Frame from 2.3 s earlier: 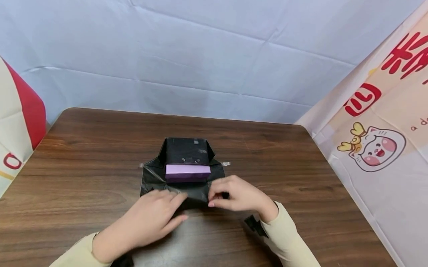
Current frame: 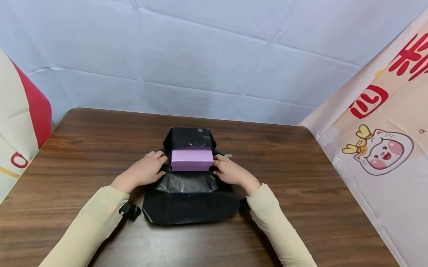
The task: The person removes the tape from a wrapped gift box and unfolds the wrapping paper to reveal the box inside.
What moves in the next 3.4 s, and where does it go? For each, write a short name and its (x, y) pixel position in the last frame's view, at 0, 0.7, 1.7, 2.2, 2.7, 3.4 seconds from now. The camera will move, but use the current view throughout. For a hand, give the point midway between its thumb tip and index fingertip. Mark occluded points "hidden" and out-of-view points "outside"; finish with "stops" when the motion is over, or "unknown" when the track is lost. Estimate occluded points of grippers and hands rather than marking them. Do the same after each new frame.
black wrapping paper: (191, 182) (190, 179) (189, 173) stops
left hand: (172, 168) (173, 149) (172, 134) (170, 151) (166, 185) (159, 214)
right hand: (216, 169) (217, 152) (214, 136) (216, 148) (220, 179) (220, 216)

